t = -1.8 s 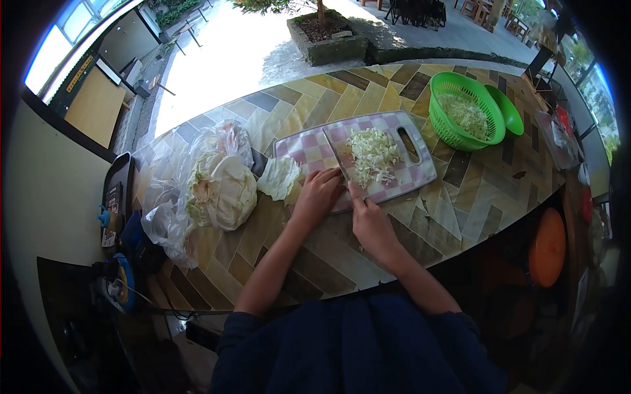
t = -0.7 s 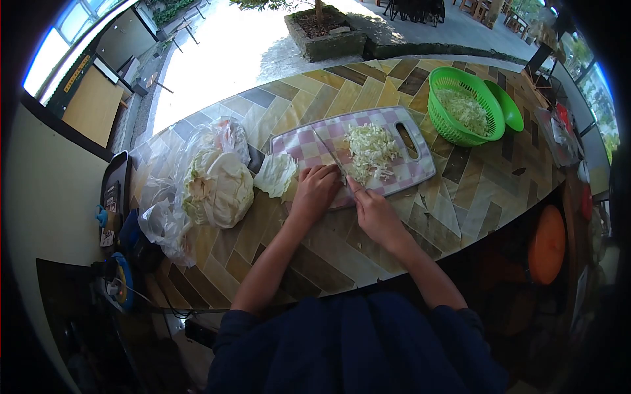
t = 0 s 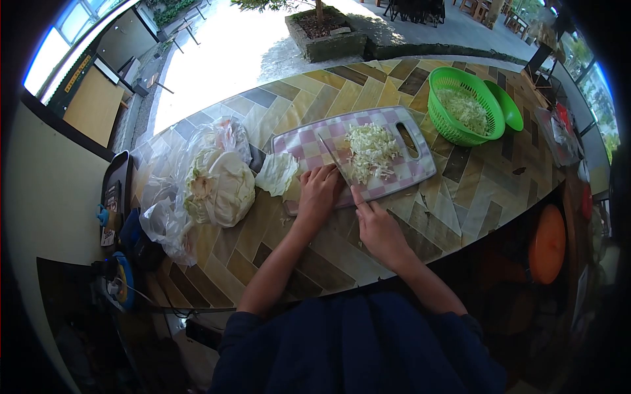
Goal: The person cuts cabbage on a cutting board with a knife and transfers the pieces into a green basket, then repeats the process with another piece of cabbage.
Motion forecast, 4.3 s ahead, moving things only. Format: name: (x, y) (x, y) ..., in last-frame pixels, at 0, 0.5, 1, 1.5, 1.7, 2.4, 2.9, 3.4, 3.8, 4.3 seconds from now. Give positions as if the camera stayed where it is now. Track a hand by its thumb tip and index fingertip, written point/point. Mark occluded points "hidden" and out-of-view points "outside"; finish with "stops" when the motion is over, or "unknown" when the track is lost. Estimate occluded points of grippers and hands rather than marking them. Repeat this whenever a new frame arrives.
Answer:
right hand: (358, 214)/(355, 187) (352, 199)/(349, 171) (359, 212)/(357, 185) (353, 207)/(352, 180) (359, 207)/(355, 179) (356, 220)/(354, 189) (358, 208)/(353, 180) (359, 213)/(358, 186) (355, 204)/(352, 177) (363, 204)/(370, 195)

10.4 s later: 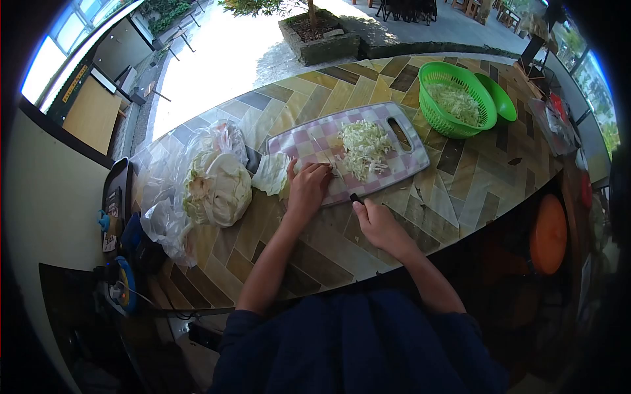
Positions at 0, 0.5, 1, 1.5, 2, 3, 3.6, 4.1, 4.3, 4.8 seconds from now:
right hand: (355, 202)/(364, 215) (348, 191)/(356, 204) (353, 199)/(361, 213) (346, 195)/(355, 207) (352, 202)/(360, 214) (352, 191)/(360, 207) (345, 203)/(354, 215) (351, 201)/(361, 216) (352, 195)/(360, 209) (351, 202)/(359, 217)

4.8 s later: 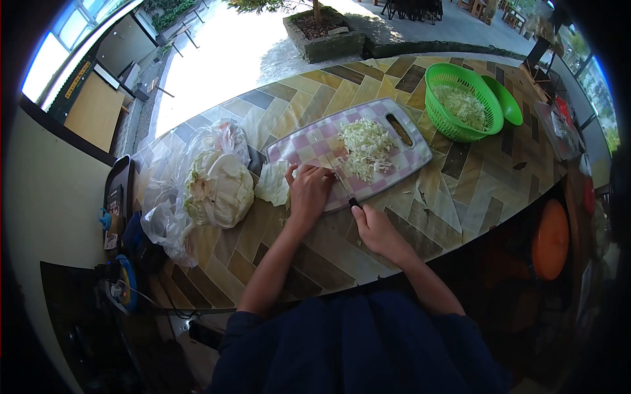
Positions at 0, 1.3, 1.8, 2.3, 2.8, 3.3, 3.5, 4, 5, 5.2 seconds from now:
kitchen knife with wooden handle: (344, 187) (341, 185) (346, 184) (343, 189) (343, 184) (363, 163) (363, 169) (372, 169) (366, 166) (363, 170)
left hand: (331, 179)/(329, 176) (330, 176)/(322, 172) (332, 177)/(323, 174) (329, 178)/(320, 179) (331, 177)/(325, 178) (331, 151)/(326, 147) (352, 161)/(348, 147) (338, 132)/(339, 120) (349, 207)/(339, 154) (348, 207)/(341, 155)
right hand: (353, 206)/(361, 220) (350, 205)/(358, 217) (357, 202)/(364, 218) (353, 207)/(361, 223) (354, 204)/(364, 212) (378, 191)/(392, 184) (376, 195)/(390, 186) (384, 193)/(394, 196) (380, 185)/(383, 194) (376, 189)/(382, 194)

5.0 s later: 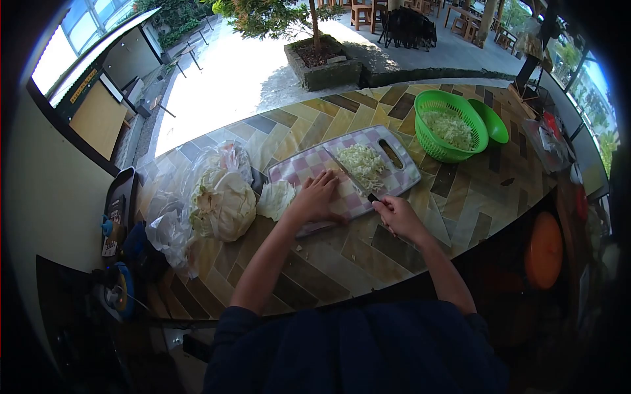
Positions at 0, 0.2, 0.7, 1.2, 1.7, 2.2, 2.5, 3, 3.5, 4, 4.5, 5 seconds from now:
kitchen knife with wooden handle: (360, 186) (358, 190) (394, 161) (387, 177) (397, 174) (430, 154) (479, 129) (485, 130) (447, 147) (430, 157) (423, 166) (403, 179)
bunch of shredded cabbage: (362, 165) (363, 168) (363, 168) (362, 165) (370, 163) (397, 135) (453, 107) (458, 131) hidden hidden hidden hidden
bunch of shredded cabbage: hidden hidden hidden hidden hidden hidden (382, 164) (382, 164) (382, 164) (382, 164) (368, 162) (371, 167)
left hand: (345, 224)/(336, 177) (344, 224)/(337, 177) (352, 176)/(338, 156) (373, 164)/(353, 147) (378, 161)/(360, 142) (402, 136)/(382, 116) (453, 109)/(441, 89) (450, 122)/(443, 109) (410, 134)/(403, 125) (415, 169)/(416, 164) (395, 176)/(392, 170) (359, 165)/(346, 149)
right hand: (373, 203)/(376, 212) (369, 207)/(375, 212) (405, 181)/(408, 181) (403, 189)/(404, 200) (413, 185)/(414, 197) (444, 164)/(443, 179) (491, 140)/(488, 153) (496, 147)/(499, 145) (465, 168)/(461, 153) (446, 176)/(443, 162) (438, 188)/(437, 175) (419, 200)/(417, 188)

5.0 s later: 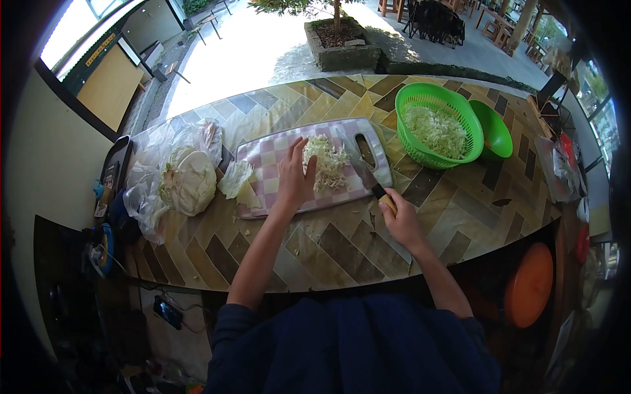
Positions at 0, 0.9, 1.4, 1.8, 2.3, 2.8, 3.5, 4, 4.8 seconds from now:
kitchen knife with wooden handle: (368, 178) (352, 180) (355, 172) (441, 128) (481, 136) (485, 133) (479, 136) stops
bunch of shredded cabbage: (324, 162) (324, 158) (325, 148) (427, 87) (457, 126) (466, 126) (467, 129) stops
left hand: (317, 157)/(306, 138) (332, 162)/(317, 137) (331, 150)/(315, 127) (417, 99)/(400, 71) (448, 136)/(435, 106) (453, 152)/(451, 137) (455, 145)/(453, 127) (444, 103)/(440, 104) (453, 135)/(449, 123)
right hand: (381, 205)/(384, 190) (366, 200)/(364, 205) (370, 192)/(368, 199) (458, 152)/(453, 162) (494, 160)/(495, 151) (497, 158)/(499, 150) (490, 158)/(485, 156) (492, 159)/(484, 155) (493, 162)/(488, 156)

